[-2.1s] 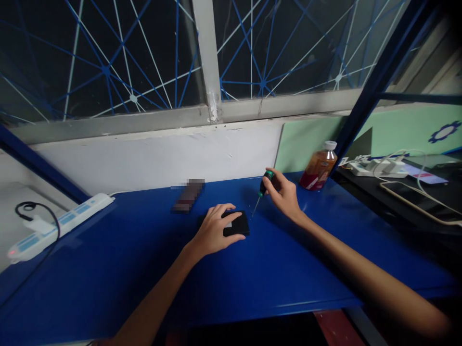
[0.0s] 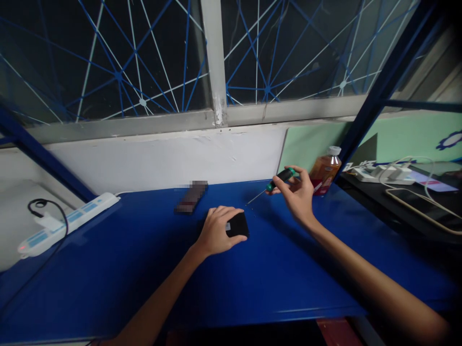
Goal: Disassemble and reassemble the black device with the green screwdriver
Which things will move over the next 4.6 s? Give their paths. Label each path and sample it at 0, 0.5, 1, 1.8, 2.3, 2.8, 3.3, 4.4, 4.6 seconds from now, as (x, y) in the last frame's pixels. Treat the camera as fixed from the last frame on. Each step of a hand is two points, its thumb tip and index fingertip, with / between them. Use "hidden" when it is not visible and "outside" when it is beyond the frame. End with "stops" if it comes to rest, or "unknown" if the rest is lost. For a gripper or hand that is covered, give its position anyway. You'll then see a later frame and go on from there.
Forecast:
left hand: (247, 237)/(245, 212) (242, 230)/(237, 206) (243, 230)/(238, 207) (243, 233)/(238, 208) (243, 233)/(238, 208) (243, 234)/(237, 209) (243, 235)/(234, 215) (239, 231)/(225, 233) (240, 231)/(226, 234)

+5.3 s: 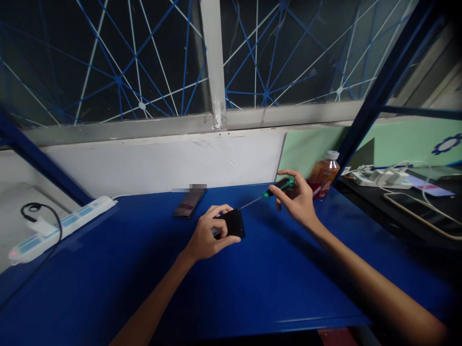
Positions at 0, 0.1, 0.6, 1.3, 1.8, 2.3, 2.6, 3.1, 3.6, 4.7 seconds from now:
left hand: (239, 237)/(222, 242) (239, 237)/(222, 242) (240, 239)/(220, 245) (239, 239)/(220, 245) (239, 239)/(220, 244) (240, 239)/(220, 244) (239, 239)/(220, 244) (240, 239)/(221, 244) (241, 240)/(222, 244) (241, 239)/(232, 235)

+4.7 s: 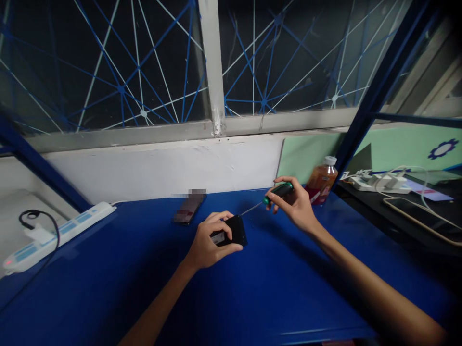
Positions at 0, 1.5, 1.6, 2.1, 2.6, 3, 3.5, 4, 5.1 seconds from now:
black rectangular device: (226, 233) (223, 239) (223, 240) (223, 242) stops
green and black screwdriver: (269, 199) (270, 201) (269, 203) (267, 204) (267, 205) (263, 212) stops
left hand: (241, 246)/(232, 242) (240, 253)/(228, 247) (240, 254)/(228, 249) (241, 259)/(231, 250) (238, 238)/(241, 222) (240, 236)/(240, 236) (242, 236)/(241, 235) (241, 237)/(241, 234) (239, 234)/(238, 235)
right hand: (269, 196)/(276, 183) (270, 195)/(275, 187) (269, 197)/(274, 189) (264, 201)/(268, 195) (266, 199)/(272, 191) (260, 202)/(269, 195) stops

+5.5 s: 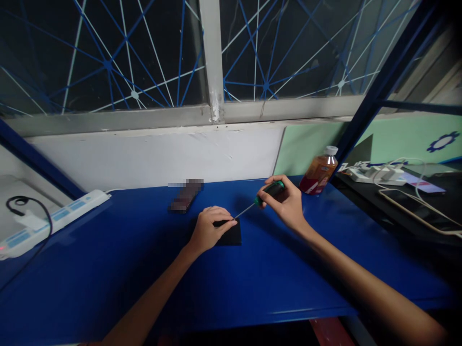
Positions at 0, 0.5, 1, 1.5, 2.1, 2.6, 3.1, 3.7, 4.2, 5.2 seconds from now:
black rectangular device: (219, 232) (220, 231) (220, 227) (216, 215) (215, 214) (215, 214) (215, 215) (216, 217) stops
green and black screwdriver: (260, 200) (261, 200) (270, 192) (268, 196) (265, 197) (264, 199) stops
left hand: (237, 222)/(236, 223) (242, 239)/(240, 211) (240, 240)/(239, 207) (232, 225)/(228, 200) (231, 223)/(227, 200) (232, 223)/(227, 198) (232, 222)/(228, 200) (232, 224)/(229, 203) (234, 227)/(230, 205) (233, 227)/(230, 208)
right hand: (260, 192)/(268, 184) (262, 193)/(268, 183) (271, 184)/(279, 176) (271, 186)/(279, 179) (272, 190)/(276, 181) (269, 189)/(275, 180) (275, 191)/(277, 186) (274, 196)/(276, 187) (270, 197)/(275, 189) (270, 192)/(270, 189)

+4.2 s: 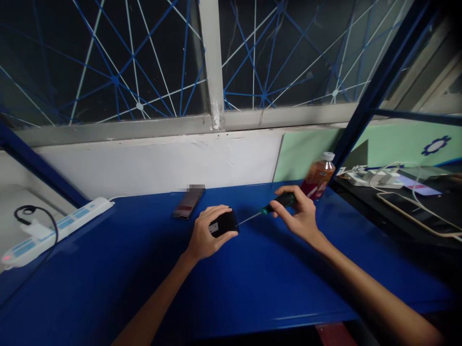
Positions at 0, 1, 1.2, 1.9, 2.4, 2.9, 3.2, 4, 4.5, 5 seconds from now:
black rectangular device: (219, 225) (219, 226) (220, 228) (222, 235) (222, 226) stops
green and black screwdriver: (267, 210) (265, 208) (266, 212) (274, 229) (270, 222) stops
left hand: (237, 233)/(233, 211) (236, 233)/(233, 214) (238, 235)/(235, 219) (243, 243)/(244, 225) (244, 236)/(244, 214) stops
right hand: (271, 204)/(276, 195) (271, 198)/(271, 196) (268, 202)/(272, 205) (278, 222)/(289, 234) (274, 214)/(283, 225) (276, 217)/(276, 220) (276, 220)/(278, 216) (274, 213)/(276, 217) (276, 219)/(280, 218) (276, 221)/(279, 215)

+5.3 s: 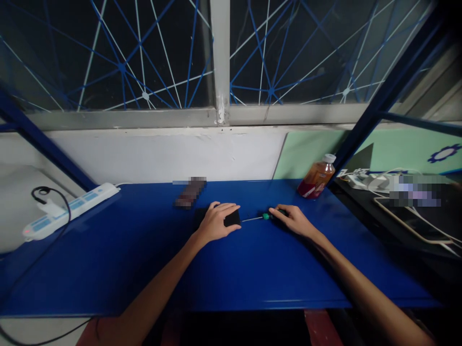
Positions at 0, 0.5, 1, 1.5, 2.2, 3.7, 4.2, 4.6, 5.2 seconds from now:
left hand: (240, 227)/(242, 207) (241, 228)/(242, 208) (242, 228)/(244, 210) (241, 227)/(244, 210) (242, 227)/(244, 208) (245, 224)/(245, 224) stops
right hand: (271, 212)/(275, 217) (273, 215)/(276, 222) (275, 220)/(274, 219) (274, 221)/(276, 218) (273, 217)/(274, 217) stops

